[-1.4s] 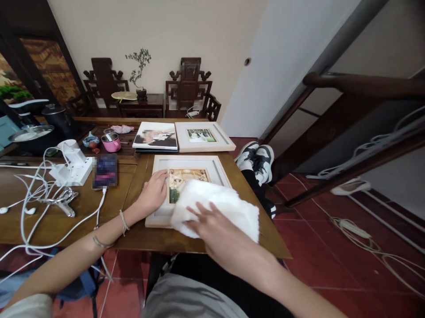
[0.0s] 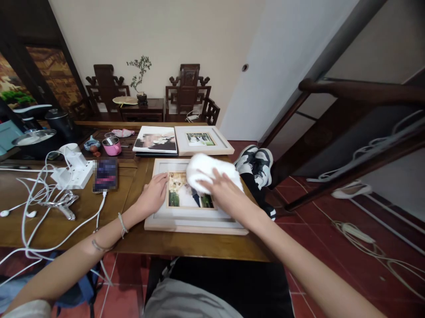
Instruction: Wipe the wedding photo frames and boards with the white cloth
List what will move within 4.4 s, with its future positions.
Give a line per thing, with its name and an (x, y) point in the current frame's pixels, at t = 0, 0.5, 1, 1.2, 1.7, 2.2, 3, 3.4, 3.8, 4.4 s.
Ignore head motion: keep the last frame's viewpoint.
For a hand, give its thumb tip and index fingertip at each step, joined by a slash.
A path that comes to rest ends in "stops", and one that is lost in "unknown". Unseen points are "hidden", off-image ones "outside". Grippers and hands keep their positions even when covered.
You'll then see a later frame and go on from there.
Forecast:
white fluffy cloth: (212, 175) (218, 217) (209, 162) (208, 193) (205, 160) (208, 213) (202, 203) (190, 209) (236, 211) (252, 215)
left hand: (166, 185)/(172, 180) (166, 185)/(171, 181) (166, 186)/(171, 180) (166, 186)/(171, 178) (166, 187)/(171, 179) (165, 186)/(171, 178) (167, 181)/(166, 171) (164, 181)/(166, 174) (167, 187)/(169, 179) (165, 186)/(171, 179)
right hand: (225, 192)/(195, 181) (237, 251)/(192, 238) (207, 178)/(191, 168) (218, 214)/(186, 206) (201, 176)/(185, 168) (219, 245)/(182, 236) (213, 228)/(180, 224) (191, 236)/(162, 229) (250, 241)/(211, 236) (265, 250)/(227, 241)

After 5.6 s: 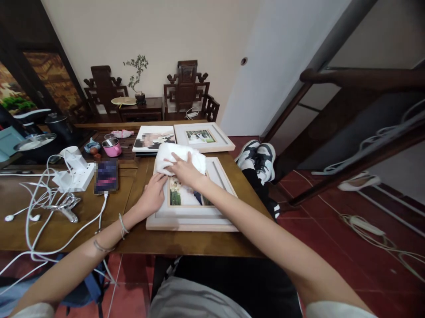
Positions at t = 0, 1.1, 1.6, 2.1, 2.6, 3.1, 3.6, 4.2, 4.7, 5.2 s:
white fluffy cloth: (180, 160) (226, 164) (235, 196) (229, 197) (211, 162) (218, 201) (211, 183) (200, 160) (198, 199) (192, 187)
left hand: (160, 187)/(171, 176) (159, 188)/(169, 177) (162, 186)/(170, 177) (161, 187)/(169, 176) (162, 186)/(170, 177) (163, 186)/(170, 177) (164, 186)/(170, 176) (164, 186)/(171, 176) (165, 185)/(170, 176) (165, 178)/(167, 170)
right hand: (179, 172)/(163, 170) (230, 178)/(211, 173) (243, 218)/(213, 207) (232, 219)/(204, 212) (211, 178)/(194, 170) (229, 225)/(196, 218) (215, 203)/(188, 198) (198, 176)/(182, 173) (208, 220)/(177, 219) (182, 206)/(168, 204)

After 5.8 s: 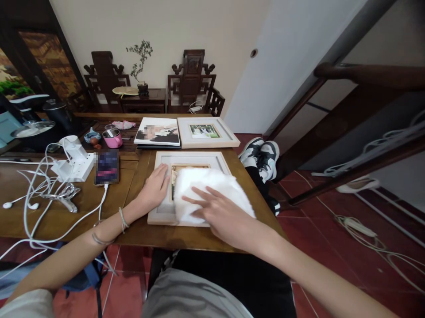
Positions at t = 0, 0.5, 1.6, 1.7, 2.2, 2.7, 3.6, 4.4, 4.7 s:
white fluffy cloth: (211, 195) (204, 194) (264, 204) (259, 197) (184, 153) (243, 168) (233, 211) (220, 147) (213, 167)
left hand: (169, 176)/(170, 167) (163, 181)/(171, 170) (160, 183)/(172, 173) stops
right hand: (215, 218)/(189, 218) (208, 219)/(181, 217) (275, 233)/(241, 231) (270, 221)/(234, 214) (175, 166)/(168, 166) (246, 182)/(223, 181) (242, 242)/(206, 235) (226, 171)/(202, 159) (211, 181)/(194, 179)

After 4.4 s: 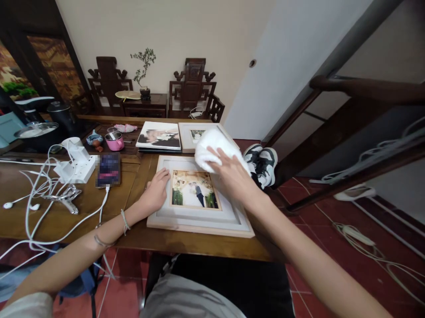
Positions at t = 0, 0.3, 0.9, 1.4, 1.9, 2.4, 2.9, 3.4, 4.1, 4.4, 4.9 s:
white fluffy cloth: (220, 153) (213, 171) (208, 170) (215, 210) (212, 158) (228, 211) (219, 169) (228, 177) (253, 206) (235, 168) (225, 196)
right hand: (227, 176)/(203, 164) (211, 185)/(194, 183) (209, 186)/(186, 180) (224, 233)/(190, 234) (209, 173)/(193, 167) (245, 237)/(207, 235) (218, 184)/(200, 180) (241, 196)/(208, 186) (265, 226)/(232, 227) (241, 183)/(218, 181) (232, 208)/(202, 201)

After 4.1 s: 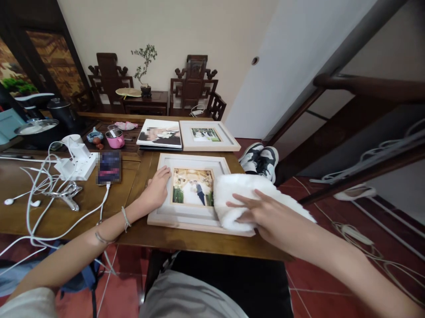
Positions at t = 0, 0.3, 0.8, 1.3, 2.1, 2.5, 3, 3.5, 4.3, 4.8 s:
white fluffy cloth: (254, 204) (236, 166) (226, 194) (204, 190) (197, 185) (198, 203) (206, 204) (237, 207) (254, 190) (185, 153)
left hand: (162, 187)/(175, 176) (162, 186)/(174, 176) (163, 185)/(174, 175) (166, 181)/(174, 173) (172, 174)/(173, 165) (171, 176)/(173, 168) (163, 183)/(173, 173) (164, 184)/(174, 174) stops
right hand: (266, 224)/(232, 225) (242, 181)/(219, 179) (233, 206)/(203, 199) (208, 209)/(180, 210) (184, 205)/(172, 202) (179, 229)/(166, 218) (190, 235)/(173, 222) (245, 233)/(212, 233) (269, 215)/(239, 215) (178, 168)/(170, 166)

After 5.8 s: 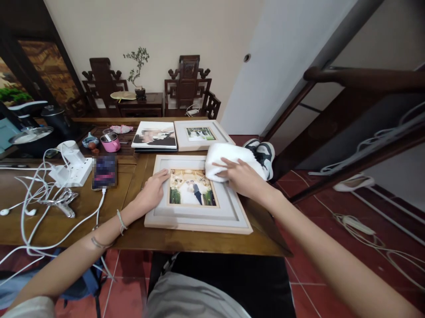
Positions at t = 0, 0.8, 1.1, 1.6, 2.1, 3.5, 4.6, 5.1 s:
white fluffy cloth: (232, 163) (227, 161) (223, 174) (217, 162) (228, 212) (203, 160) (198, 198) (197, 198)
left hand: (158, 185)/(172, 175) (159, 184)/(172, 176) (158, 185)/(170, 175) (158, 185)/(170, 175) (159, 185)/(170, 175) (162, 185)/(173, 175) (167, 177)/(168, 168) (160, 187)/(169, 173)
right hand: (238, 183)/(215, 180) (227, 177)/(208, 168) (219, 194)/(203, 187) (219, 180)/(201, 168) (243, 241)/(202, 232) (200, 176)/(183, 172) (204, 220)/(175, 218) (196, 221)/(173, 220)

